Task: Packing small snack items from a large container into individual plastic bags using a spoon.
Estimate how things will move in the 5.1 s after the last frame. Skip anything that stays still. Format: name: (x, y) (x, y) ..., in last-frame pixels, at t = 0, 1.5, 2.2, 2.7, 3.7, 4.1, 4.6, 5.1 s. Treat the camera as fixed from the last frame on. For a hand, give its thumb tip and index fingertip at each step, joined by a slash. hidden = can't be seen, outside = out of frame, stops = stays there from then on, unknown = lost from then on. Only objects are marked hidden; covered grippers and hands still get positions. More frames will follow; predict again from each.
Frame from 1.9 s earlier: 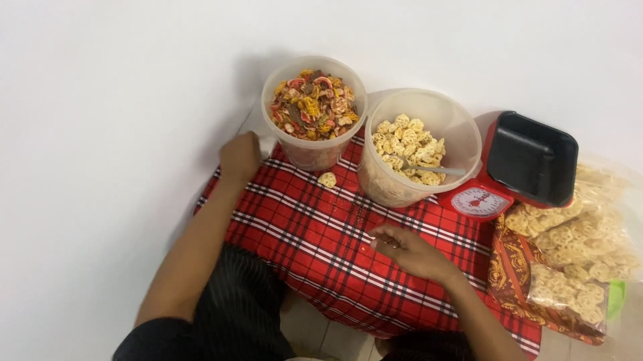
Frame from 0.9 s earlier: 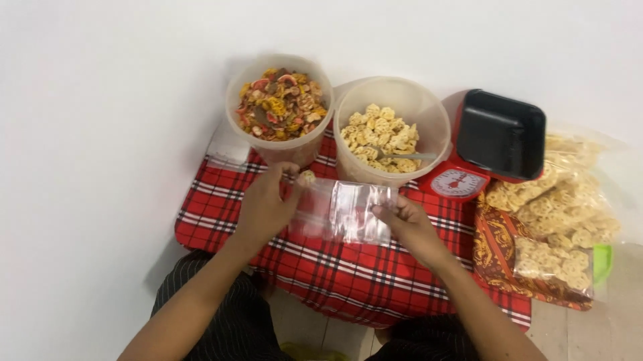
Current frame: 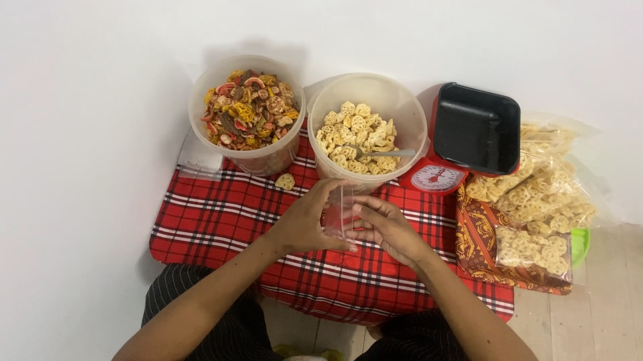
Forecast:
small clear zip bag: (337, 213) (342, 210) (349, 206) (353, 204) (355, 208) (347, 206) (347, 203) (363, 224)
left hand: (353, 253)/(349, 181) (354, 224)/(344, 237) (351, 227)/(335, 232) (352, 230)/(335, 236) (354, 228)/(338, 239) (351, 226)/(334, 244) (360, 243)/(339, 254) (367, 265)/(370, 189)
right hand: (358, 207)/(346, 200) (351, 235)/(360, 235) (349, 235)/(355, 241) (352, 237)/(359, 235) (352, 237)/(366, 247) (350, 233)/(349, 215) (349, 219)/(351, 209) (370, 213)/(369, 218)

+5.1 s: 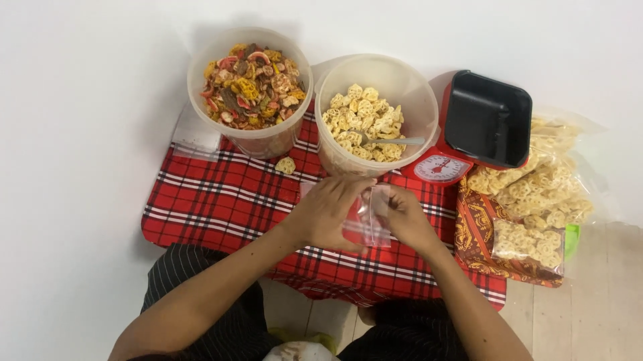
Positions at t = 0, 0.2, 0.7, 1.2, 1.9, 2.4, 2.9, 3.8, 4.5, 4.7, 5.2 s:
small clear zip bag: (364, 216) (365, 212) (368, 220) (345, 197) (311, 158) (313, 158) (314, 158) (321, 157) (323, 154) stops
metal spoon: (392, 141) (392, 141) (392, 141) (392, 141) (376, 127) (388, 123) (388, 126) (409, 109) (398, 84) (403, 93) (381, 114)
left hand: (366, 256)/(374, 180) (360, 244)/(368, 177) (360, 251)/(372, 190) (343, 225)/(343, 171) (330, 198)/(304, 127) (331, 196)/(307, 128) (331, 193)/(307, 125) (336, 190)/(314, 126) (339, 182)/(315, 121) stops
right hand: (371, 204)/(370, 209) (358, 219)/(363, 217) (357, 229)/(371, 225) (404, 172)/(409, 166) (393, 129)/(398, 128) (402, 106)/(401, 110) (399, 116)/(395, 123) (443, 90)/(432, 90) (437, 67)/(422, 72) (423, 82)/(421, 89) (386, 108)/(384, 105)

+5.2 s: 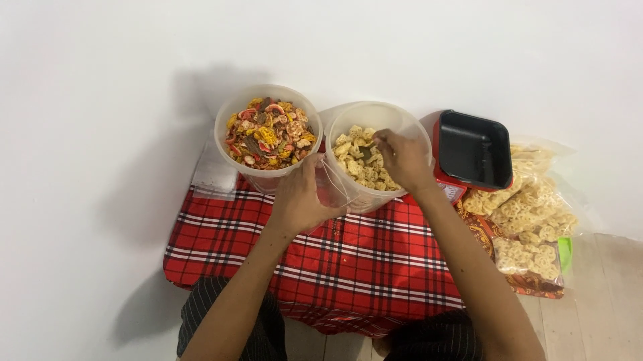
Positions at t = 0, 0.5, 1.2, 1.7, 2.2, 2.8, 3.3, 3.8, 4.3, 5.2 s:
metal spoon: (374, 146) (381, 141) (377, 142) (373, 161) (394, 152) (384, 151) (377, 154) (393, 147) (393, 151) (393, 134)
pale wheel-shaped snack piece: hidden hidden hidden hidden hidden hidden hidden hidden (357, 170) (360, 153)
left hand: (348, 210)/(319, 157) (348, 210)/(320, 158) (349, 210)/(320, 157) (345, 210)/(318, 156) (346, 209)/(320, 156) (345, 208)/(324, 160) (358, 214)/(330, 165) (358, 207)/(324, 161) (356, 204)/(321, 159) (351, 198)/(319, 148)
right hand: (377, 141)/(375, 138) (399, 131)/(393, 132) (400, 131)/(393, 131) (386, 146)/(384, 152) (417, 136)/(410, 139) (404, 133)/(398, 134) (396, 133)/(388, 140) (404, 139)/(402, 133) (412, 136)/(406, 139) (420, 112)/(411, 116)

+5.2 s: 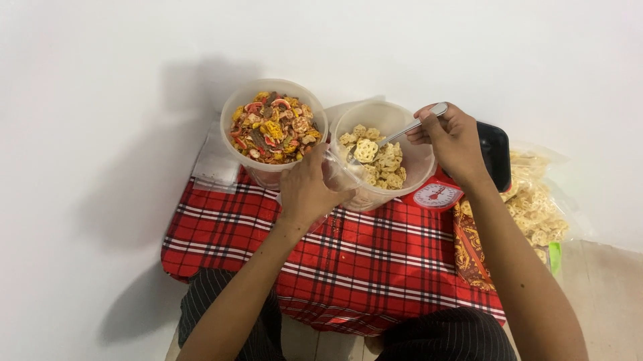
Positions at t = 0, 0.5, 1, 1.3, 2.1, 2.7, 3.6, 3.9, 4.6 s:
small clear zip bag: (339, 175) (338, 174) (340, 180) (335, 177) (364, 150) (371, 157) (377, 163) (384, 157) (371, 159)
metal spoon: (399, 133) (400, 129) (379, 135) (409, 128) hidden hidden hidden hidden hidden
pale wheel-shaped snack piece: hidden hidden hidden hidden (357, 175) (348, 183) (349, 186) (347, 182) (353, 194)
pale wheel-shaped snack piece: (366, 150) (356, 155) (329, 183) (331, 179) (363, 149) (362, 161) (365, 175) (365, 175) (372, 186)
left hand: (354, 196)/(325, 144) (357, 196)/(327, 145) (361, 200)/(330, 144) (366, 185)/(322, 140) (355, 160)/(348, 149) (358, 163)/(359, 157) (358, 198)/(357, 177) (357, 197)/(360, 185) (358, 180)/(357, 179)
right hand: (426, 112)/(417, 116) (425, 109)/(418, 113) (392, 122)/(389, 128) (441, 116)/(429, 126) (373, 162)/(380, 148) (372, 163)/(374, 149) (377, 166)/(379, 152) (368, 171)/(371, 157) (370, 171)/(372, 155)

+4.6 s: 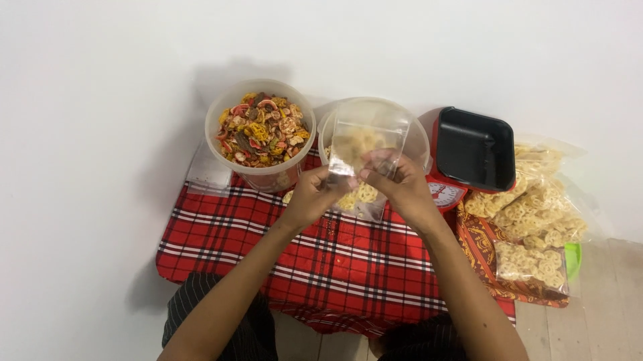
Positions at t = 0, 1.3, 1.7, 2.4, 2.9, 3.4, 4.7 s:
small clear zip bag: (366, 163) (368, 157) (370, 154) (337, 173) (311, 191) (306, 186) (301, 171)
metal spoon: hidden hidden hidden (396, 175) (396, 175) (383, 181) (389, 141)
pale wheel-shaped snack piece: (347, 201) hidden hidden (317, 216) (293, 233) (292, 226) (293, 211)
pale wheel-shaped snack piece: (367, 192) (352, 201) (360, 191) (341, 215) (316, 230) (314, 220) (313, 206)
left hand: (352, 186)/(352, 184) (351, 184)/(349, 182) (346, 176)/(352, 173) (279, 140)/(334, 146) (271, 152)/(347, 159) (274, 149)/(335, 152) (268, 138)/(330, 134)
right hand: (364, 176)/(367, 159) (364, 196)/(357, 180) (373, 186)/(367, 173) (353, 201)/(344, 188) (336, 216)/(327, 208) (401, 182)/(406, 173) (407, 130)/(403, 128)

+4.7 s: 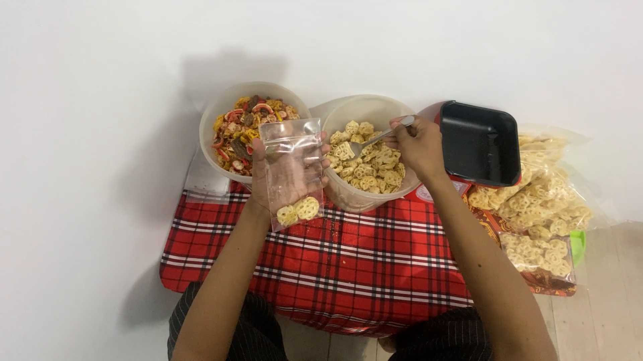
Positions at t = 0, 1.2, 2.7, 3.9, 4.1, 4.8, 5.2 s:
small clear zip bag: (293, 173) (317, 197) (294, 177) (296, 176) (295, 176) (315, 194) (319, 200)
metal spoon: (380, 137) (385, 114) (369, 144) (391, 134) (393, 135) (402, 102) (377, 114)
pale wheel-shaped snack piece: (287, 215) (292, 231) (287, 221) (286, 220) (286, 220) (291, 230) (295, 233)
pale wheel-shaped snack piece: (307, 208) (313, 233) (310, 215) (309, 215) (309, 214) (313, 230) (317, 235)
pale wheel-shaped snack piece: (344, 151) (339, 147) (298, 200) (297, 199) (297, 199) (309, 213) (312, 218)
pale wheel-shaped snack piece: hidden hidden hidden (356, 150) (360, 154) (356, 129) (347, 143)
left hand: (256, 142)/(320, 133) (299, 156)/(356, 178) (245, 152)/(325, 133) (244, 148)/(325, 134) (246, 147)/(327, 136) (291, 153)/(353, 168) (296, 154)/(359, 178)
right hand: (397, 124)/(393, 123) (415, 88)/(408, 87) (377, 137)/(374, 136) (415, 119)/(409, 119) (415, 121)/(410, 121) (441, 78)/(432, 78) (410, 84)/(403, 87)

